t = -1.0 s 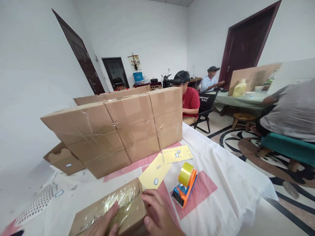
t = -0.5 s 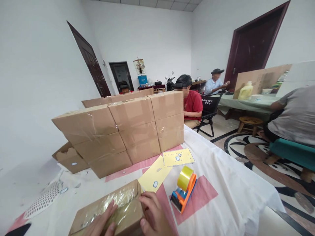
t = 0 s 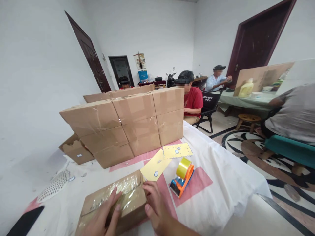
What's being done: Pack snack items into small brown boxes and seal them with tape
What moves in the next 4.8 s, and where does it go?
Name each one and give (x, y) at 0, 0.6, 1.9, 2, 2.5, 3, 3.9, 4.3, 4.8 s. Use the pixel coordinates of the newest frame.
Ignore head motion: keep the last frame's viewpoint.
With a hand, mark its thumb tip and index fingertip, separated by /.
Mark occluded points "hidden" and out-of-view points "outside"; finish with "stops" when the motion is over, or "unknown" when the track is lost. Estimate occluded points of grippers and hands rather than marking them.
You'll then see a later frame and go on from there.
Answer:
small brown cardboard box: (114, 205) (113, 217) outside outside stops
orange and blue tape dispenser with yellow roll: (182, 178) (184, 174) (168, 192) (163, 197) (157, 207) (157, 218) (175, 201) (179, 201) (181, 203)
left hand: (116, 207)/(118, 194) (117, 207)/(115, 187) (123, 217)/(125, 204) (140, 221)/(143, 210) (144, 221)/(138, 189) (143, 226)/(142, 192) (176, 230)/(177, 232) outside outside
right hand: (144, 207)/(142, 188) (174, 172)/(182, 161) (163, 190)/(166, 186) (157, 198)/(160, 193) (148, 228)/(151, 211) outside (190, 201)/(171, 193) (198, 197)/(184, 201) (198, 186)/(188, 190)

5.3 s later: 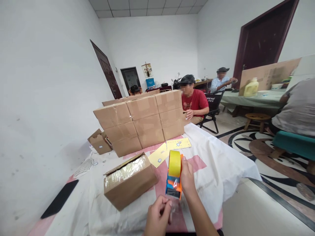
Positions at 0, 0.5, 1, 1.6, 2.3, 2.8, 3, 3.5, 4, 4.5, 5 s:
strip of clear tape: (174, 206) (173, 209) (172, 209) (172, 207) (172, 210) (171, 210) (171, 210) (170, 210) (169, 210) stops
left hand: (172, 199)/(169, 210) (171, 198)/(168, 209) (170, 197)/(167, 207) (170, 197)/(168, 207) (170, 198)/(169, 206) (170, 198)/(169, 205) (171, 199)/(169, 206) (170, 199)/(169, 205) (168, 201)/(169, 207) (167, 201)/(168, 204) (167, 201)/(167, 207)

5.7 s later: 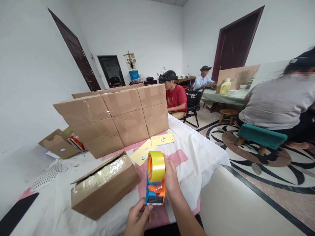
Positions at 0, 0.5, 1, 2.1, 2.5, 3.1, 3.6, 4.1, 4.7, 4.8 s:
orange and blue tape dispenser with yellow roll: (156, 178) (156, 178) (159, 175) (157, 175) (157, 175) (155, 176) (155, 180) (171, 179) (167, 156) (166, 154)
left hand: (151, 202)/(150, 215) (147, 205)/(150, 215) (150, 206)/(150, 199) unknown
right hand: (164, 155)/(159, 158) (168, 155)/(162, 161) (164, 156)/(161, 158) (159, 158)/(158, 159) (161, 159)/(160, 161) (159, 160)/(157, 162) (159, 158)/(158, 160) (181, 150)/(175, 159) unknown

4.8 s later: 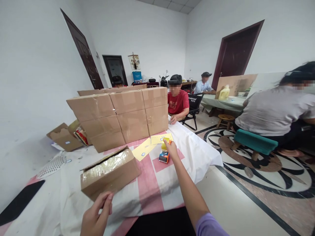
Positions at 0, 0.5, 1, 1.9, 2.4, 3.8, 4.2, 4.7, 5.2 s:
strip of clear tape: hidden (128, 194) (121, 191) (122, 166) (117, 154) hidden hidden hidden hidden
small blue-bordered label piece: (143, 154) (143, 154) (143, 154) (143, 154) (143, 154) hidden hidden (138, 158) (134, 169)
left hand: (112, 198)/(111, 199) (126, 198)/(128, 200) (121, 194)/(124, 196) (114, 177)/(112, 173) (121, 171)/(116, 158) (122, 172)/(121, 160) (122, 172)/(120, 160) (125, 168)/(126, 168) (132, 171)/(133, 173)
right hand: (165, 139)/(167, 142) (127, 199)/(127, 194) (121, 192)/(123, 186) (129, 161)/(131, 164) (122, 150)/(126, 152) (141, 154)/(143, 151) (140, 149)/(142, 152) (137, 158)/(136, 160) (136, 170)/(133, 173)

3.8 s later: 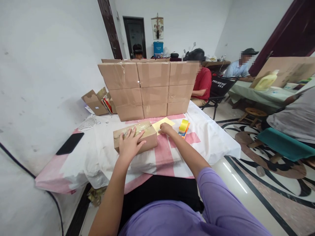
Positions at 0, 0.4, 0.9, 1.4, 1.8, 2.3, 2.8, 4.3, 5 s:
small blue-bordered label piece: hidden hidden (163, 132) (160, 139) (163, 139) (169, 136) hidden (164, 128) (164, 128)
small white sticker: hidden hidden hidden hidden hidden (179, 140) (167, 150) (153, 140) hidden
left hand: (144, 141)/(143, 131) (144, 141)/(143, 131) (151, 137)/(151, 137) (158, 140)/(158, 143) (159, 140)/(159, 142) (170, 132)/(169, 135) (168, 122)/(165, 122) (137, 130)/(133, 129) (137, 131)/(133, 129)
right hand: (158, 130)/(160, 128) (159, 126)/(160, 128) (162, 131)/(160, 133) (162, 141)/(158, 142) (166, 139)/(164, 142) (180, 140)/(177, 143) (170, 151)/(167, 154) (155, 142)/(151, 141) (154, 145)/(148, 140)

